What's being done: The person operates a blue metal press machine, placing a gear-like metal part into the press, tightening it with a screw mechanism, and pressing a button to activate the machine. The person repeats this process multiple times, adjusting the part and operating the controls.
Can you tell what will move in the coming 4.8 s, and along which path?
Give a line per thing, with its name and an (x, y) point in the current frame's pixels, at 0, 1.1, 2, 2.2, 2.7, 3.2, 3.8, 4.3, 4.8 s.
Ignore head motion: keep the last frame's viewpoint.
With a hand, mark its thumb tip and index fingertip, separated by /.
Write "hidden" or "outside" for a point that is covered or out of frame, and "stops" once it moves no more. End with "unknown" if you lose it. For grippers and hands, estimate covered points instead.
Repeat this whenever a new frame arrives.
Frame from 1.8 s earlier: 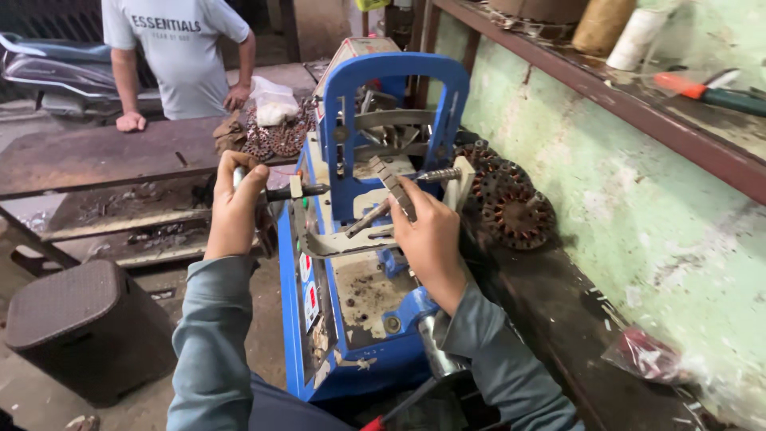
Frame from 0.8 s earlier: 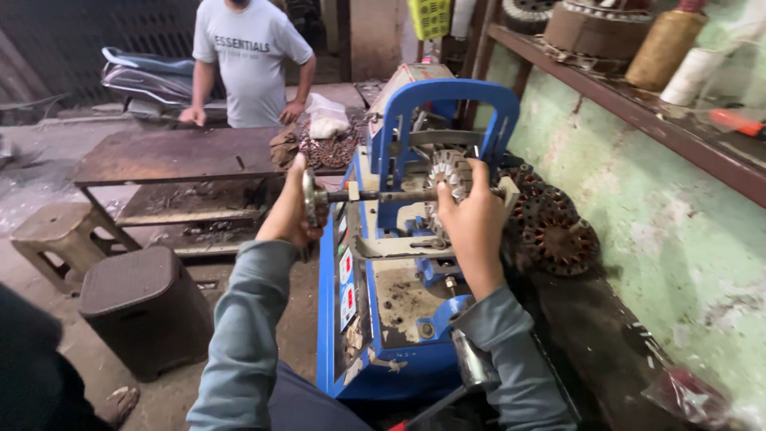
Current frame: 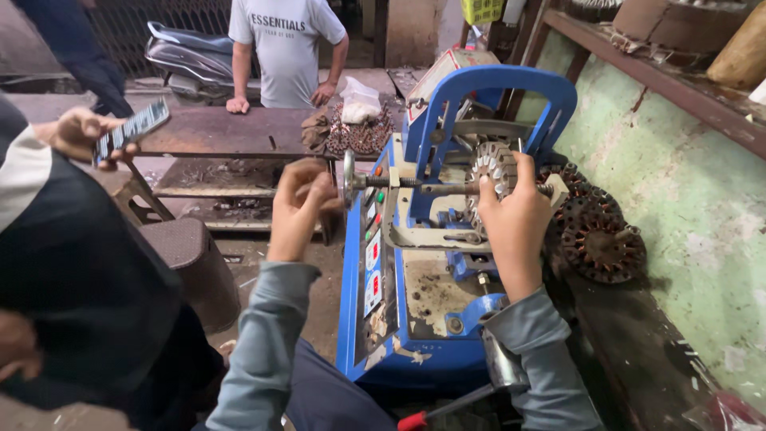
left hand: (332, 191)/(325, 175) (359, 189)/(363, 171) (316, 135)/(320, 130) (361, 149)/(362, 153) (359, 152)/(365, 163) (330, 160)/(335, 170) (343, 166)/(349, 157) (335, 152)/(350, 172) (365, 173)/(356, 143)
right hand: (485, 179)/(509, 156) (483, 179)/(510, 155) (481, 175)/(507, 161) (483, 177)/(506, 157) (484, 177)/(510, 161) (485, 179)/(510, 166) (510, 168)/(501, 179) stops

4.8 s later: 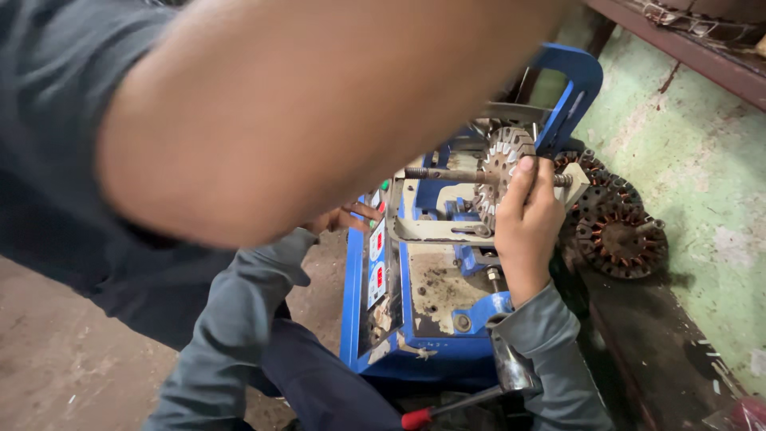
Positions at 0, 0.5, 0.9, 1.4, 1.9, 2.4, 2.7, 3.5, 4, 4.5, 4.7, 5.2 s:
left hand: (367, 163)/(358, 129) (381, 148)/(368, 127) (378, 170)/(363, 144) (378, 173)/(364, 152) (381, 172)/(370, 147) (380, 137)/(370, 125) (382, 162)/(365, 136) (373, 125)/(372, 128) (376, 141)/(370, 145) (383, 146)/(370, 145) (379, 140)/(371, 134) (379, 151)/(380, 147)
right hand: (526, 160)/(515, 176) (525, 162)/(517, 171) (525, 162)/(518, 172) (525, 164)/(519, 169) (526, 163)/(520, 173) (527, 165)/(522, 178) (525, 167)/(523, 172) (542, 164)/(527, 176) (545, 167)/(526, 197) (544, 167)/(528, 202) (546, 169)/(533, 205) (548, 170)/(529, 197)

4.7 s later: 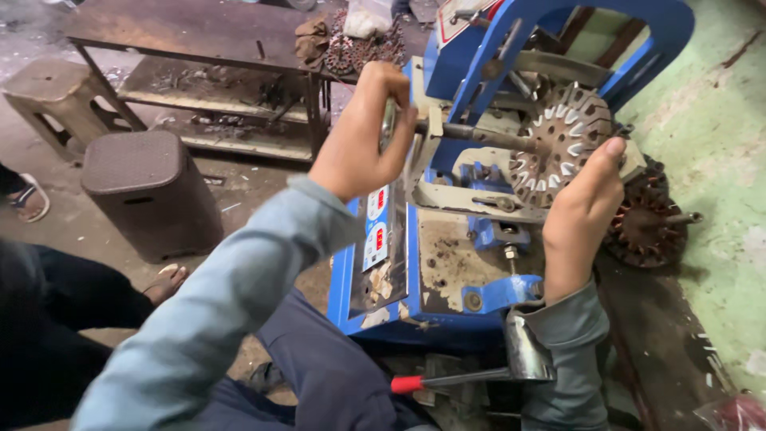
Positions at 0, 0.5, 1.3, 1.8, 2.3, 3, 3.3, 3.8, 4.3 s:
clamping screw with metal handwheel: (399, 122) (398, 125) (417, 124) hidden hidden (393, 120) (406, 115) (392, 122) (399, 120)
left hand: (421, 84)/(409, 75) (418, 98)/(414, 93) (396, 138)/(392, 123) unknown
right hand: (614, 146)/(582, 185) (616, 147)/(576, 174) (618, 149)/(575, 178) (612, 153)/(571, 168) (610, 158)/(569, 190) (661, 153)/(642, 145) (652, 147)/(637, 145) (653, 143)/(660, 136) (647, 147)/(655, 137)

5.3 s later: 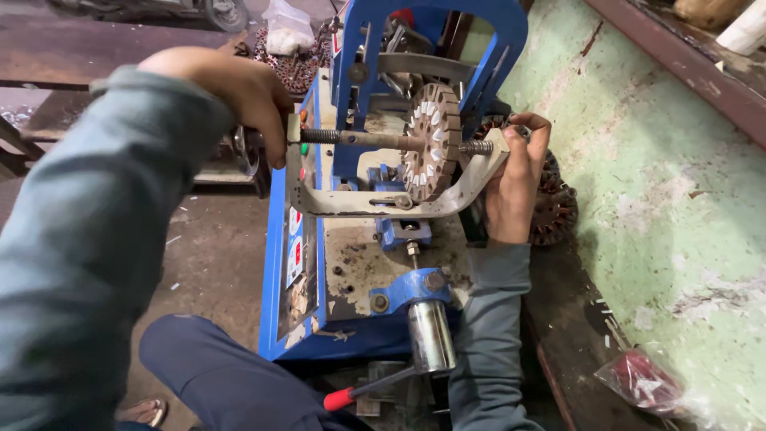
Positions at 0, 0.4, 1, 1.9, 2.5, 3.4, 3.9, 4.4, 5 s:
clamping screw with metal handwheel: (257, 138) (256, 128) (271, 135) (272, 134) (278, 138) (295, 141) (281, 139) (267, 136) (268, 139)
left hand: (274, 164)/(285, 138) (280, 126)/(281, 117) (275, 134)/(274, 117) (274, 139)/(281, 113) (272, 146)/(273, 136) (279, 151)/(279, 136) (285, 144)/(288, 121) (278, 151)/(271, 107) (278, 187)/(273, 111)
right hand: (508, 134)/(516, 124) (510, 133)/(515, 124) (515, 132)/(519, 126) (508, 127)/(539, 136) (508, 130)/(533, 136) (510, 130)/(532, 136) (508, 130)/(531, 136) (512, 131)/(531, 141) (491, 141)/(506, 142)

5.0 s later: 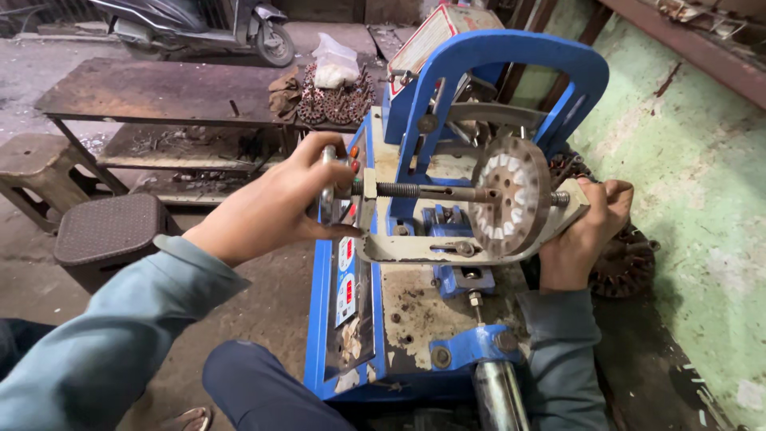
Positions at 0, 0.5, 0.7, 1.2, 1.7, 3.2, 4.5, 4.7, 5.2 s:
left hand: (352, 240)/(353, 168) (365, 213)/(351, 152) (363, 220)/(352, 158) (346, 194)/(345, 174) (358, 177)/(351, 159) (464, 208)/(478, 189) (477, 195)/(471, 186) (480, 195)/(474, 186) (490, 198)/(465, 174)
right hand: (566, 191)/(585, 194) (510, 183)/(541, 144) (516, 167)/(526, 126) (505, 174)/(523, 134) (506, 178)/(519, 137) (543, 172)/(534, 134) (498, 95)/(510, 120) (485, 102)/(492, 125) (476, 102)/(490, 128)

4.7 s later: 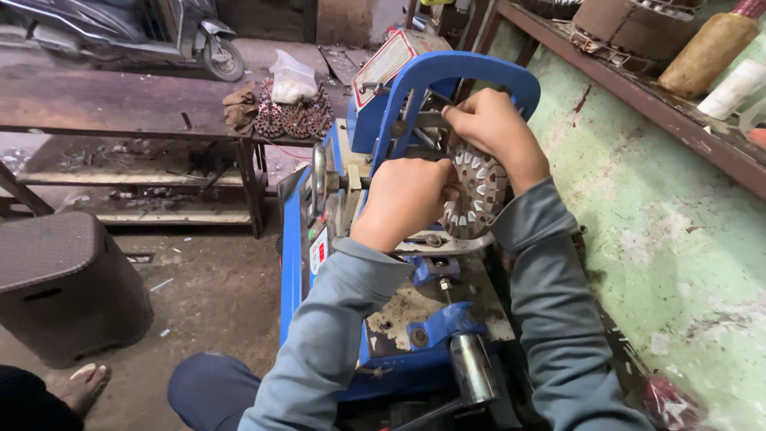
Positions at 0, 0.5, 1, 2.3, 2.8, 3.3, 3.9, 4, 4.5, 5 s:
gear-like metal stator with shaft: (474, 192) (470, 187) (469, 185) (464, 174) stops
clamping screw with metal handwheel: (327, 181) (327, 181) (327, 181) (350, 174) (343, 173) (335, 165) (325, 162) stops
metal lever with red grip: (425, 417) (425, 417) outside (368, 399) (367, 399) (419, 333) (374, 365) (380, 361) (540, 296) (544, 298)
beige U-shaped metal bracket: (427, 242) (427, 242) (427, 242) (426, 238) (424, 237) (421, 228) (426, 227) (426, 227) (421, 221) (432, 226)
left hand: (447, 190)/(441, 182) (455, 192)/(433, 172) (450, 196)/(431, 145) (390, 156)/(355, 163) (381, 132)/(353, 153) (371, 122)/(349, 141) (458, 249)/(464, 197) (470, 240)/(454, 189) (414, 202)/(411, 198) (432, 179)/(438, 172)
right hand: (446, 112)/(452, 132) (438, 113)/(450, 135) (430, 425)/(433, 420) (295, 429)/(313, 391) (293, 427)/(314, 392) (381, 345)/(414, 298) (327, 375)/(322, 342) (336, 358)/(330, 341) (566, 235)/(580, 230) (578, 162)/(546, 165)

